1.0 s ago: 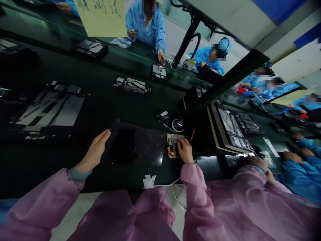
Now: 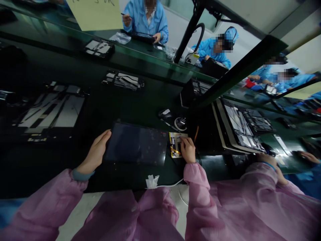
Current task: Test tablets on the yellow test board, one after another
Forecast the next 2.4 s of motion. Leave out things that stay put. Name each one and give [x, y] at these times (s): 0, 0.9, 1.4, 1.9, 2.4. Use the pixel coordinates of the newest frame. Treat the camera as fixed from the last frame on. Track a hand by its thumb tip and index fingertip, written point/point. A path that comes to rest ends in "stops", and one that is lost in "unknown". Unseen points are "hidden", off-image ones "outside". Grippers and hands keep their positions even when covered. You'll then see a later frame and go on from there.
black tablet: [137, 144] [138, 144] [138, 151] [140, 148] [137, 147]
right hand: [183, 141]/[179, 137] [165, 167]/[160, 159] [165, 171]/[163, 161] unknown

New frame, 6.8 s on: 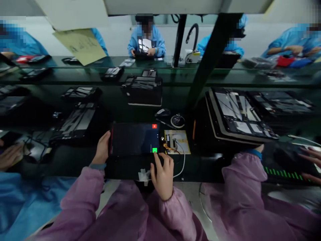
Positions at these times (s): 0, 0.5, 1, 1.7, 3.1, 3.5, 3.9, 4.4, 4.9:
clear protective film: hidden hidden hidden hidden [119, 142] [127, 171] [135, 167] [147, 161] hidden
left hand: [112, 132]/[114, 131] [110, 132]/[114, 131] [110, 130]/[115, 129] [109, 130]/[115, 129] [102, 129]/[116, 128] [114, 133]/[115, 130] stops
right hand: [153, 164]/[153, 152] [147, 163]/[145, 153] [135, 157]/[134, 149] [132, 161]/[130, 151] [122, 144]/[120, 148] [138, 192]/[133, 195] unknown

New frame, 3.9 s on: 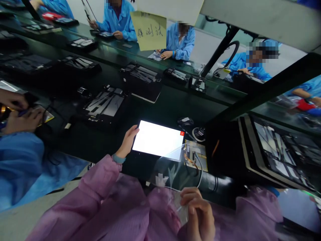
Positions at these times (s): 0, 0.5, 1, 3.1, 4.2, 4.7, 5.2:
clear protective film: [169, 177] [184, 176] hidden [185, 172] [166, 166] [167, 149] [168, 138]

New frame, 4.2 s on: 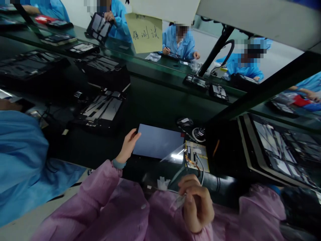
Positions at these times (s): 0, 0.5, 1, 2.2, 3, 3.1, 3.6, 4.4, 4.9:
clear protective film: [168, 171] [168, 152] [168, 140] hidden hidden hidden hidden hidden hidden
right hand: [191, 196]/[187, 197] [168, 154]/[169, 146] [156, 146]/[152, 144] [181, 171]/[180, 162] [166, 170]/[164, 160] [165, 169]/[164, 160] [175, 170]/[173, 161] [181, 168]/[182, 159] [181, 154]/[182, 146]

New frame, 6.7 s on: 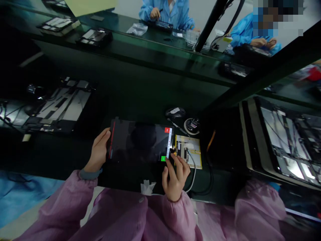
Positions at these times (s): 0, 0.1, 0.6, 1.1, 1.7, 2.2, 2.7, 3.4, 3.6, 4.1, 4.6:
black tablet: [140, 141] [141, 141] [142, 140] [141, 141] [140, 140] [135, 140] [132, 142] [137, 140] [140, 140] stops
white cable: [195, 174] [195, 174] [195, 174] [195, 174] [195, 174] [190, 191] [187, 185] [180, 190] [179, 190] [179, 189] [186, 191]
right hand: [167, 166]/[164, 157] [166, 169]/[165, 160] [151, 175]/[148, 165] [141, 170]/[138, 160] [201, 179]/[198, 172] [185, 153]/[179, 152] [176, 150]/[172, 150] [173, 151]/[169, 148] [173, 149]/[170, 147] [173, 148]/[171, 148] [184, 148]/[182, 147]

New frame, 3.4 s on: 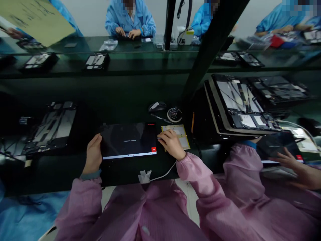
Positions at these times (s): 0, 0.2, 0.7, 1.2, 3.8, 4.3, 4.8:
white cable: [171, 169] [170, 169] [170, 168] [176, 168] [170, 176] stops
black cable: hidden hidden hidden hidden [185, 139] [185, 139] [164, 151]
right hand: [159, 139]/[156, 138] [159, 138]/[157, 137] [159, 137]/[158, 137] [169, 133]/[167, 134] [161, 138]/[159, 138] [160, 138]/[158, 138] [162, 137]/[159, 135]

